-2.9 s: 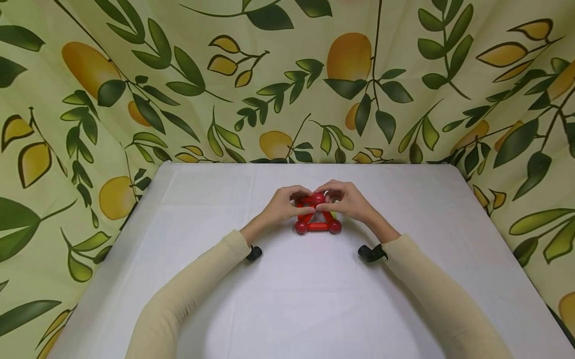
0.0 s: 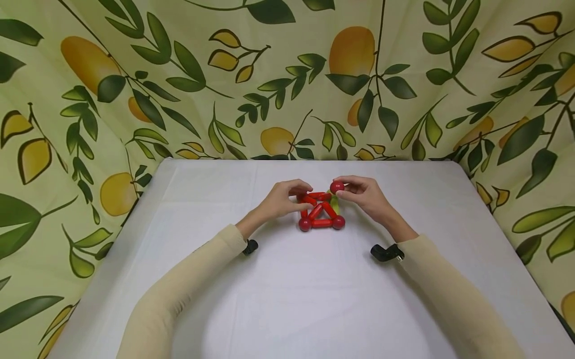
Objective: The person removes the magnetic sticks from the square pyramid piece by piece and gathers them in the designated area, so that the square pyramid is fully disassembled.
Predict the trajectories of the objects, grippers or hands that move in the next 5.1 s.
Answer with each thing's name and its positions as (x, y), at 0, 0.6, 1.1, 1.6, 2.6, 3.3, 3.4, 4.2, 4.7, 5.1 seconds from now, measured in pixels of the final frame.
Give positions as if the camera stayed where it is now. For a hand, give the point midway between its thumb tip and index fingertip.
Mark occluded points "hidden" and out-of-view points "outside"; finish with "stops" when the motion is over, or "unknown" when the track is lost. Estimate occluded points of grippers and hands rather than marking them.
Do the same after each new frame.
red magnetic ball: (337, 186) (349, 191) (370, 194) (383, 194) (387, 186) (387, 187) (386, 187) (387, 193) stops
left hand: (315, 200) (314, 196) (301, 194) (295, 194) (296, 196) (305, 201) (305, 199) (305, 198) (305, 197) (310, 199)
right hand: (340, 188) (353, 193) (374, 195) (386, 195) (390, 186) (390, 187) (389, 187) (395, 184) (397, 184) (367, 188)

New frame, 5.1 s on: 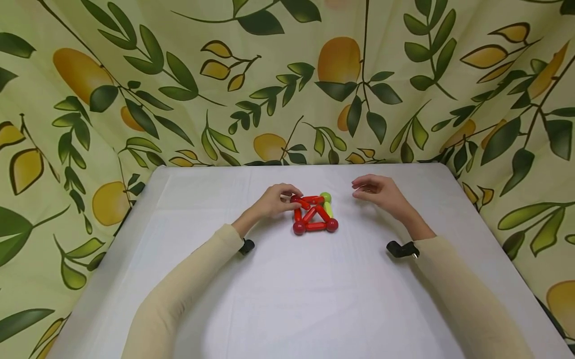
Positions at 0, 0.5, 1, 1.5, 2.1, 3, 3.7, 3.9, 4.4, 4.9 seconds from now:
red magnetic stick: (323, 213) (323, 213) (321, 212) (323, 210) (328, 210) (329, 209) (332, 206) (336, 202) (352, 198) (372, 196)
right hand: (358, 190) (329, 209) (325, 213) (326, 212) (331, 210) (331, 217) (333, 215) (336, 212) (353, 207) (375, 203)

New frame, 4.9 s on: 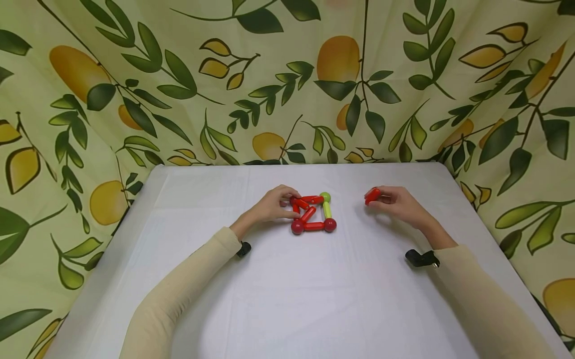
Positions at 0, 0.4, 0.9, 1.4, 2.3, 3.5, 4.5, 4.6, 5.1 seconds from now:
red magnetic stick: (371, 195) (395, 192) (407, 197) (408, 200) stops
right hand: (373, 203) (398, 198) (412, 201) (416, 203) (419, 196) (356, 198) (323, 201) stops

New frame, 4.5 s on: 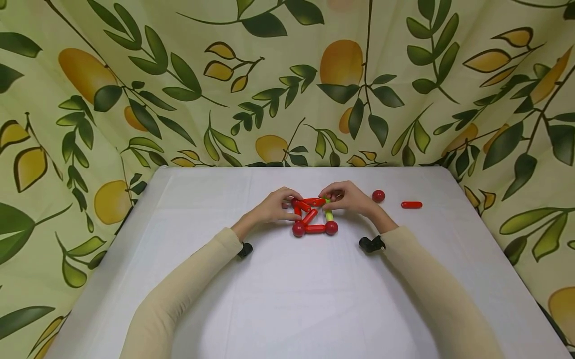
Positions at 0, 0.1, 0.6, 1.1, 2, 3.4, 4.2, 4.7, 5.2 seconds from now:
red magnetic stick: (320, 202) (320, 202) (320, 198) (324, 189) (387, 196) (417, 214) stops
right hand: (325, 204) (325, 204) (324, 201) (328, 195) (392, 201) (426, 215) (365, 200) (322, 207) (307, 210)

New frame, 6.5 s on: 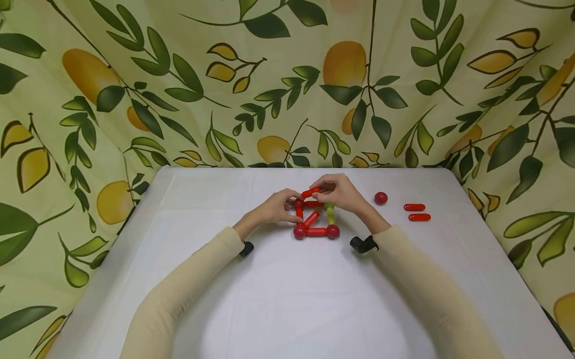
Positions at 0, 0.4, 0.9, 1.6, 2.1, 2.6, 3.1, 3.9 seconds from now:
red magnetic stick: (310, 192) (331, 193) (348, 196) (378, 208) (409, 215) (428, 228) stops
right hand: (316, 194) (334, 195) (354, 198) (386, 209) (417, 218) (437, 230) (434, 231) (405, 212)

